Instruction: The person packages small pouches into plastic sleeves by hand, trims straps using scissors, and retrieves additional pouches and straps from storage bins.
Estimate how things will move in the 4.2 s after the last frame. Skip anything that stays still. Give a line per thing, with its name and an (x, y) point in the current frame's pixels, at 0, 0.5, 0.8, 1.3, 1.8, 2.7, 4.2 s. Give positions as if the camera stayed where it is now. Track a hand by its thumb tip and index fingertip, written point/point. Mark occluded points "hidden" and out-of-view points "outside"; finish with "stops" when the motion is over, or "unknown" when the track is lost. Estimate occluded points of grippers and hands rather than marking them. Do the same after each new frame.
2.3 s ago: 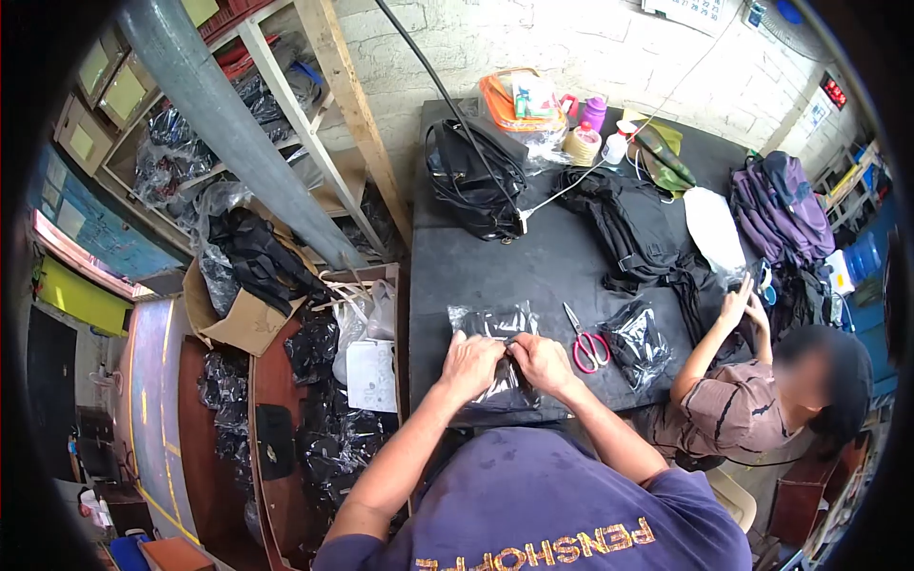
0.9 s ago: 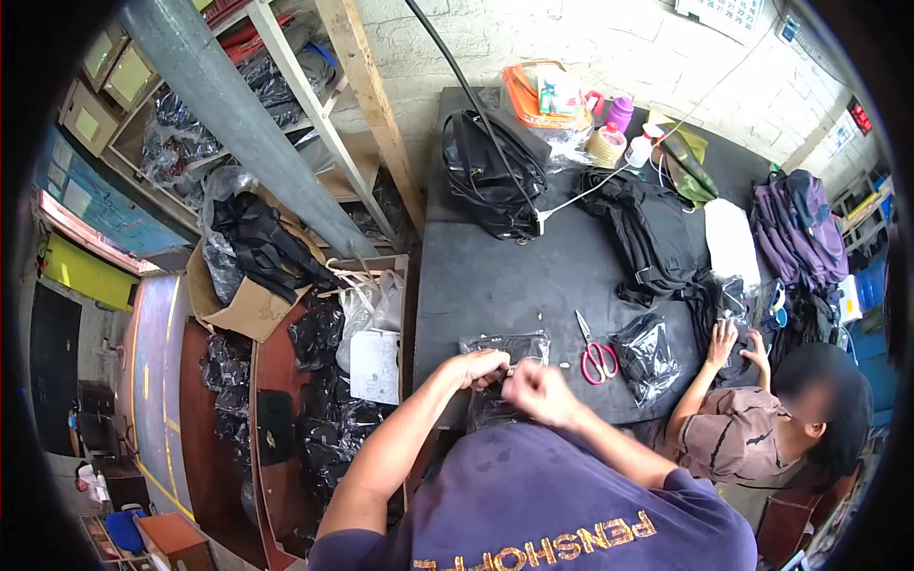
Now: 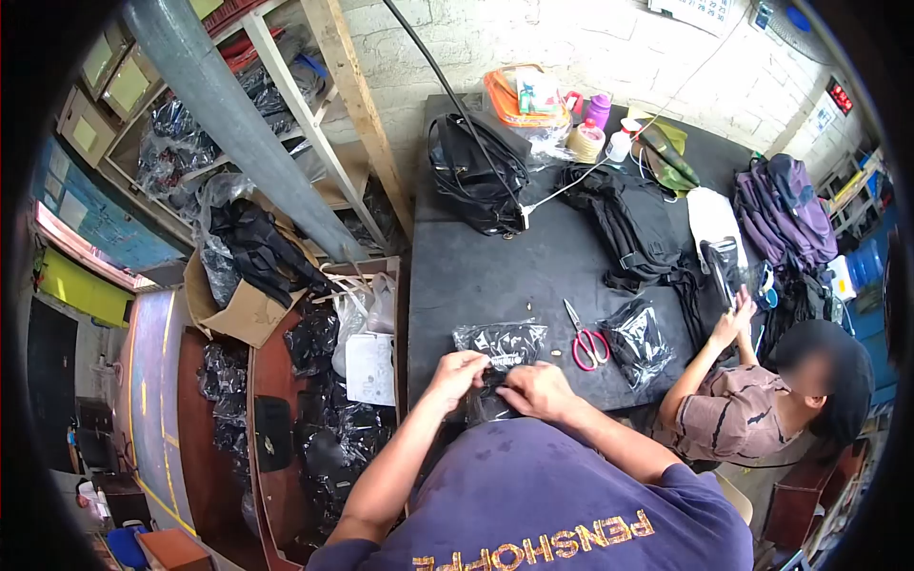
left hand: (488, 367)/(487, 369) (490, 363)/(494, 363) (494, 368)/(494, 370) (496, 362)/(498, 363) (476, 363)/(466, 352) (487, 378)/(483, 344) (236, 225)/(228, 224)
right hand: (507, 382)/(520, 383) (502, 373)/(504, 370) (503, 377)/(505, 371) (509, 365)/(512, 361) (528, 366)/(537, 350) (522, 397)/(529, 360) (423, 370)/(431, 362)

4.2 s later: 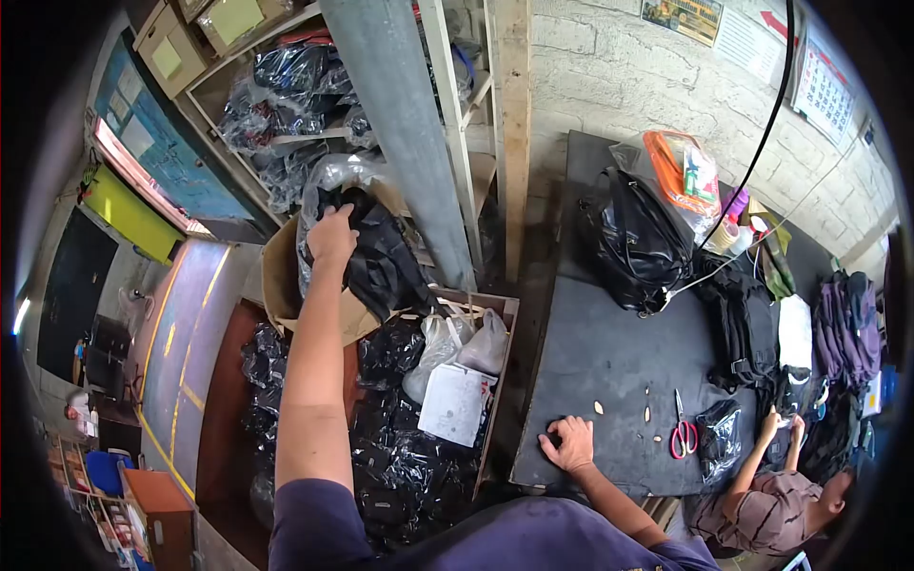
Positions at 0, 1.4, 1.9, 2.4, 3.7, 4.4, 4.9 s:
long black strap: (357, 236) (312, 123) (477, 402) (530, 411) (594, 430) (526, 398) (526, 398)
right hand: (542, 439)/(553, 433) outside/(697, 472) (649, 482)/(645, 474) (683, 472)/(695, 449) (705, 458)/(697, 453) (728, 444)/(739, 436) (718, 453)/(731, 436)

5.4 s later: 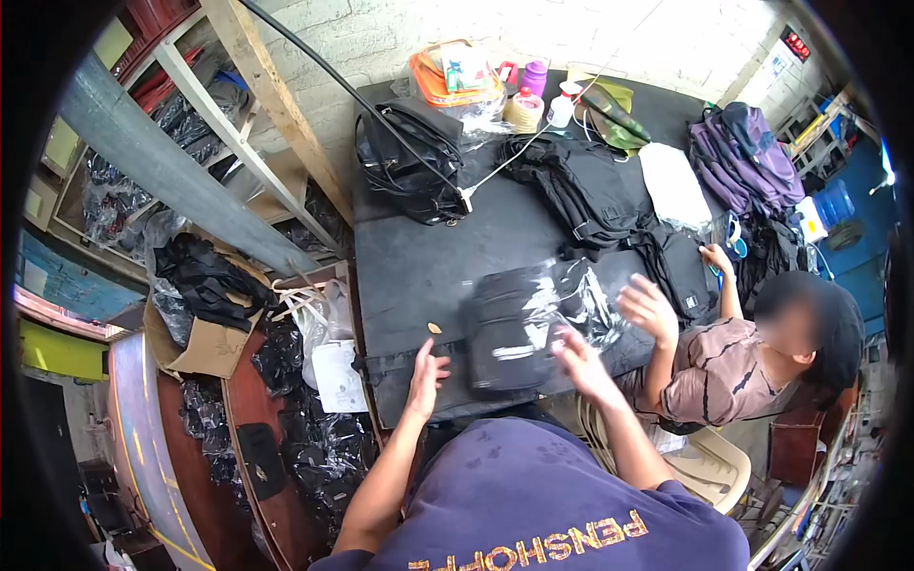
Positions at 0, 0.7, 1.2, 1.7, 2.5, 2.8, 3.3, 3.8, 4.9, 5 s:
black pouch in plastic sleeve: (511, 331) (451, 351) (445, 387) hidden hidden hidden hidden hidden hidden hidden
black pouch in plastic sleeve: (588, 300) (531, 300) (448, 344) (444, 352) (444, 352) (444, 352) (444, 352) (444, 352) hidden hidden
black pouch in plastic sleeve: hidden hidden hidden hidden hidden hidden hidden (297, 459) (430, 354) (454, 344)
left hand: (446, 366)/(433, 346) (451, 351)/(452, 359) (426, 351)/(411, 352) (339, 565)/(326, 560) (336, 514)/(330, 513) (335, 484)/(320, 468) (309, 455)/(306, 449) (293, 473)/(285, 469) (348, 431)/(338, 423) (321, 436)/(323, 425)
right hand: (561, 346)/(563, 329) (572, 309)/(573, 304) (460, 366)/(446, 349) (413, 374)/(415, 329) (343, 424)/(334, 406) (347, 422)/(344, 407) (349, 417)/(345, 405) (351, 416)/(351, 404) (472, 327)/(460, 319) (487, 316)/(475, 310)

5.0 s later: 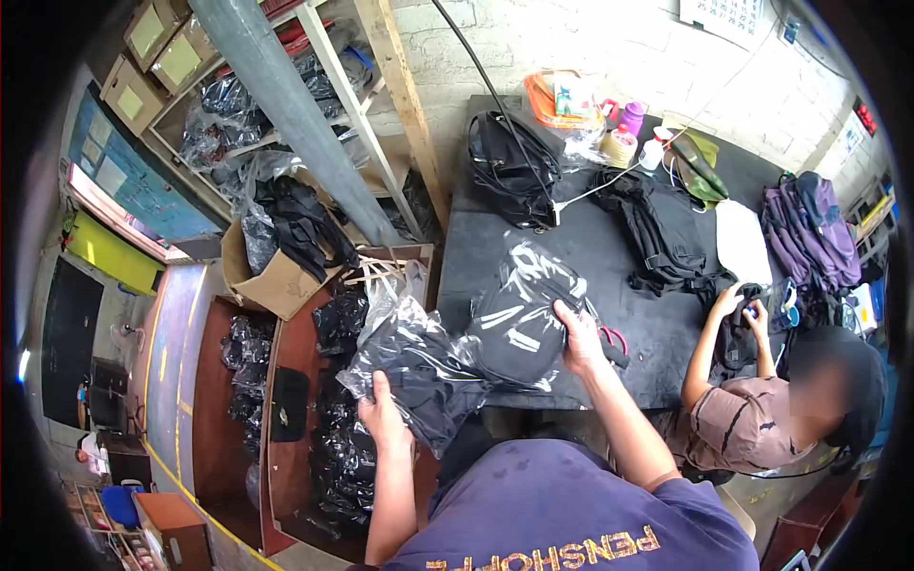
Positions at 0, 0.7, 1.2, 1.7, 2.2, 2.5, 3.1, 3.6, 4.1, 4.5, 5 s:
long black strap: (614, 354) (614, 354) (614, 354) (614, 354) (614, 354) (614, 354) (614, 354) (614, 354) (614, 354) (589, 346) (562, 332)
black pouch in plastic sleeve: (526, 317) (508, 330) (477, 335) hidden hidden hidden hidden hidden hidden hidden hidden
black pouch in plastic sleeve: (417, 374) (422, 336) (521, 309) (498, 337) hidden hidden hidden hidden hidden hidden hidden
black Yamaha pouch in plastic sleeve: hidden hidden (396, 307) (465, 302) (524, 332) (525, 334) (504, 332) (506, 331) stops
left hand: (375, 372)/(379, 365) (371, 325)/(387, 324) (372, 316)/(367, 303) (440, 309)/(428, 318) (496, 292)/(478, 287) (502, 329)/(484, 305) (494, 316)/(479, 318) (497, 323)/(470, 321) (500, 320)/(469, 315) (465, 327)/(449, 308) (442, 330)/(436, 339)
right hand: (559, 301)/(548, 298) (520, 337)/(545, 318) (508, 365)/(533, 345) (498, 334)/(538, 279) (550, 362)/(568, 341) (559, 324)/(554, 321) (526, 314)/(546, 313) (520, 304)/(556, 306) (546, 313)/(576, 298) (626, 351)/(633, 352) (579, 320)/(586, 330)

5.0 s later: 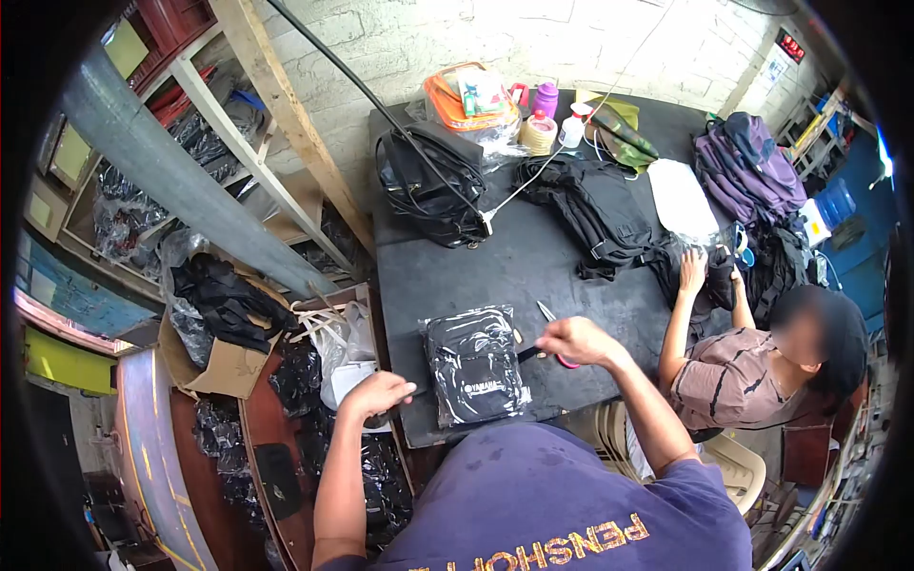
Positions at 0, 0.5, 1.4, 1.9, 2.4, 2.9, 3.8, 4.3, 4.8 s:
long black strap: (526, 354) (476, 370) (482, 381) (474, 385) (476, 391) (471, 379) (476, 374) (483, 375) (476, 373)
red-handled scissors: (557, 331) (557, 331) (557, 331) (557, 331) (557, 331) (557, 331) (557, 331) (557, 331) (571, 352)
black Yamaha pouch in plastic sleeve: (474, 365) (474, 364) (475, 388) (475, 386) (475, 380) (478, 379) (476, 394) (481, 393) (485, 396)
left hand: (404, 385)/(401, 394) (469, 374)/(464, 371) (476, 380)/(478, 391) (456, 371)/(447, 370) (474, 390)/(475, 386) (468, 386)/(468, 384) (472, 378)/(475, 381) (453, 388)/(451, 385) (464, 375)/(459, 367)
right hand: (541, 343)/(550, 349) (478, 365)/(483, 360) (495, 389)/(502, 392) (490, 397)/(502, 396) (486, 409)/(499, 401) (479, 388)/(477, 378) (483, 389)/(487, 382) (523, 366)/(529, 357) (566, 370)/(576, 357)

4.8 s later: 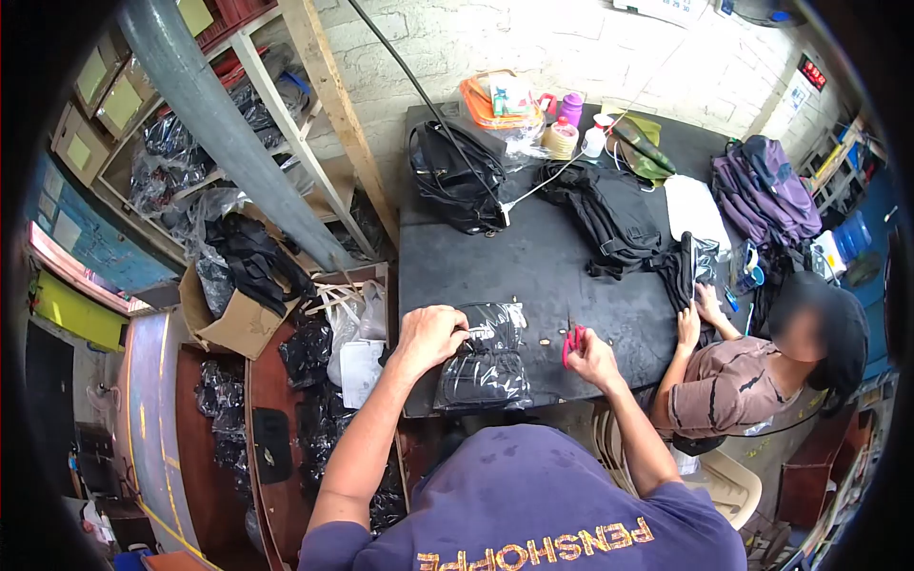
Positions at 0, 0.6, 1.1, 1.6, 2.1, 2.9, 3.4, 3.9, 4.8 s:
long black strap: (478, 347) (424, 328) (427, 465) (397, 481) (452, 387) (514, 330) (514, 330) (514, 330) hidden
red-handled scissors: (573, 340) (545, 341) (572, 334) (572, 334) (572, 334) (611, 344) (584, 337) stops
black Yamaha pouch in plastic sleeve: (483, 357) (483, 357) (469, 367) (187, 440) hidden hidden hidden hidden hidden
left hand: (466, 334)/(462, 328) (428, 324)/(421, 322) (438, 476)/(435, 477) (360, 498)/(362, 494) (393, 425)/(397, 422) (500, 368)/(493, 337) (497, 371)/(492, 340) (411, 450)/(398, 436) (394, 466)/(371, 465)
right hand: (566, 354)/(577, 344) (545, 347)/(561, 334) (496, 355)/(499, 354) (243, 443)/(240, 426) (486, 353)/(482, 351) (611, 359)/(622, 357) (589, 354)/(599, 353) (414, 405)/(413, 395) (377, 403)/(376, 396)

